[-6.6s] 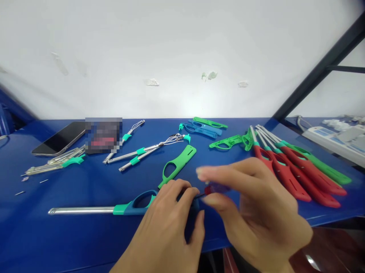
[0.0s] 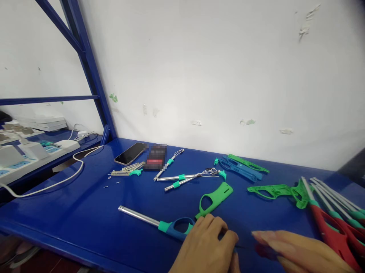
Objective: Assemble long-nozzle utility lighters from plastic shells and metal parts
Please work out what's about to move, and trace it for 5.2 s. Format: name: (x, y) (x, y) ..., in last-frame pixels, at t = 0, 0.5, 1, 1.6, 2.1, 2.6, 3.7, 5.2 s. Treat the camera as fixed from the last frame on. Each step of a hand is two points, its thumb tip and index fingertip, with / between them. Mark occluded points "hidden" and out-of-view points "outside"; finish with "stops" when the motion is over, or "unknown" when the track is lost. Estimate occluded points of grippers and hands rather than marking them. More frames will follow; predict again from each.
blue long-nozzle lighter: (170, 229) (168, 230) (169, 231) (170, 228) (175, 225) (179, 225) hidden (355, 190)
small screwdriver with purple and red handle: hidden hidden (247, 236) (282, 232) (243, 202) (246, 207) stops
left hand: (224, 252)/(234, 247) (229, 254)/(232, 245) (226, 251)/(236, 244) (219, 248)/(235, 237) (206, 244)/(232, 230) (180, 224)/(189, 202) (186, 210)/(203, 212) unknown

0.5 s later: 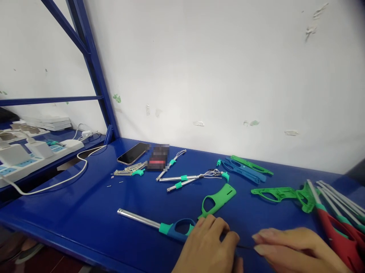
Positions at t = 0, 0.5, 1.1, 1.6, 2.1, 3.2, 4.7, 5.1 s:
blue long-nozzle lighter: (171, 231) (171, 232) (172, 229) (176, 226) (180, 226) hidden (353, 192) outside
small screwdriver with purple and red handle: hidden (251, 239) (287, 236) (246, 204) (249, 209) stops
left hand: (232, 257)/(235, 247) (229, 253)/(239, 247) (222, 250)/(238, 239) (209, 246)/(235, 232) (183, 225)/(192, 203) (189, 211)/(206, 213) unknown

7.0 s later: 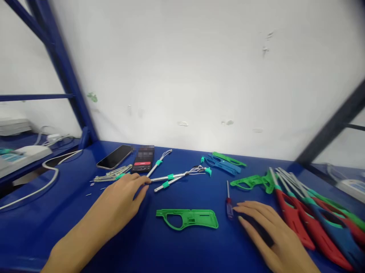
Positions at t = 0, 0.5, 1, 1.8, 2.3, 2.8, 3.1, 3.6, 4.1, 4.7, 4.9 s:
metal nozzle tube with teal collar and wires: (170, 177) (170, 177) (170, 177) (170, 178) (168, 173) (163, 164) (165, 165) (166, 171) (166, 169) (156, 159) (150, 152)
metal nozzle tube with teal collar and wires: (169, 183) (169, 183) (169, 183) (169, 183) (169, 183) (169, 183) (169, 183) (171, 189) (163, 188) (218, 132) (208, 136)
left hand: (146, 183)/(150, 183) (105, 179)/(110, 182) (131, 179)/(137, 177) (149, 183)/(152, 181) (147, 177)/(150, 178) (139, 171)/(143, 170) (141, 173)/(146, 172) (146, 177)/(148, 178) (148, 176)/(148, 179) (142, 168)/(140, 174) (137, 164)/(135, 167)
right hand: (244, 222)/(235, 210) (249, 227)/(239, 212) (250, 227)/(240, 212) (246, 224)/(238, 213) (246, 222)/(238, 213) (246, 221)/(237, 214) (242, 218)/(234, 209) (185, 198)/(172, 189) (170, 182)/(166, 186) (207, 138)/(213, 135) (203, 138)/(206, 137)

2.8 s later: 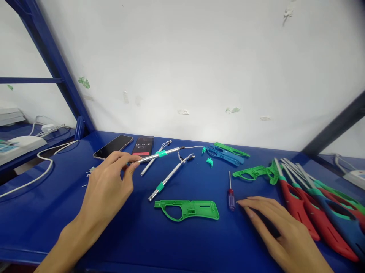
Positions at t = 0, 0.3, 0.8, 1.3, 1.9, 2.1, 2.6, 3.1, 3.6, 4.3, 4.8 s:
metal nozzle tube with teal collar and wires: (161, 154) (164, 156) (165, 161) (165, 160) (154, 149) (147, 141) (142, 136) (149, 141) (161, 161) (166, 164) (168, 164)
metal nozzle tube with teal collar and wires: (164, 182) (164, 182) (171, 180) (161, 179) (234, 102) (215, 115) (183, 157) stops
left hand: (135, 161)/(140, 161) (138, 163)/(143, 163) (143, 167)/(146, 169) (146, 167)/(146, 170) (138, 159)/(137, 164) (132, 153)/(131, 157) (127, 150)/(125, 154) (130, 152)/(130, 155) (140, 162)/(140, 168) (141, 163)/(141, 178) (144, 165)/(142, 181)
right hand: (248, 213)/(239, 205) (245, 209)/(236, 200) (185, 189)/(172, 180) (168, 173)/(164, 177) (212, 120)/(220, 116) (207, 122)/(209, 121) (190, 158)/(183, 157) (180, 178)/(184, 170) (206, 191)/(197, 157) (211, 173)/(201, 157) (206, 171)/(204, 152)

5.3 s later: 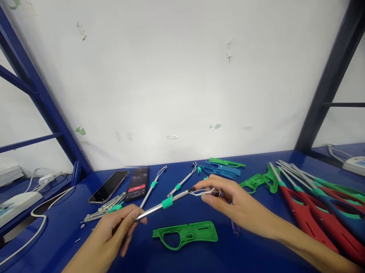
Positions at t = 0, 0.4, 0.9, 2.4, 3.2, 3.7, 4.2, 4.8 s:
metal nozzle tube with teal collar and wires: (167, 203) (173, 208) (175, 206) (178, 205) (180, 209) (182, 213) (182, 214) (171, 231)
left hand: (141, 206)/(142, 223) (146, 209)/(137, 239) (149, 208)/(140, 240) unknown
right hand: (200, 197)/(192, 192) (199, 197)/(198, 200) (204, 193)/(198, 192) (205, 196)/(199, 196) (208, 197)/(200, 196) (206, 197)/(203, 202) (204, 198)/(204, 205) (192, 218)/(193, 227)

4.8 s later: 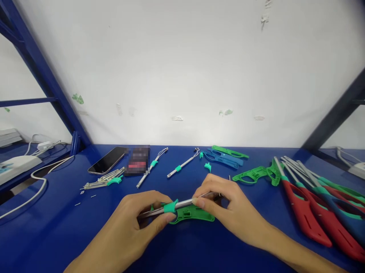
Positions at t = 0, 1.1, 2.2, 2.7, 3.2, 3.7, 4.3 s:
metal nozzle tube with teal collar and wires: (169, 208) (153, 203) (150, 205) (151, 203) (148, 204) stops
left hand: (172, 212)/(171, 209) (153, 200)/(151, 209) (151, 202)/(156, 204) (154, 201)/(159, 203) (152, 208)/(155, 212) (154, 210)/(154, 213) (155, 211)/(154, 213)
right hand: (193, 199)/(193, 206) (178, 200)/(177, 207) (175, 202)/(173, 205) (177, 200)/(174, 201) (177, 202)/(174, 204) stops

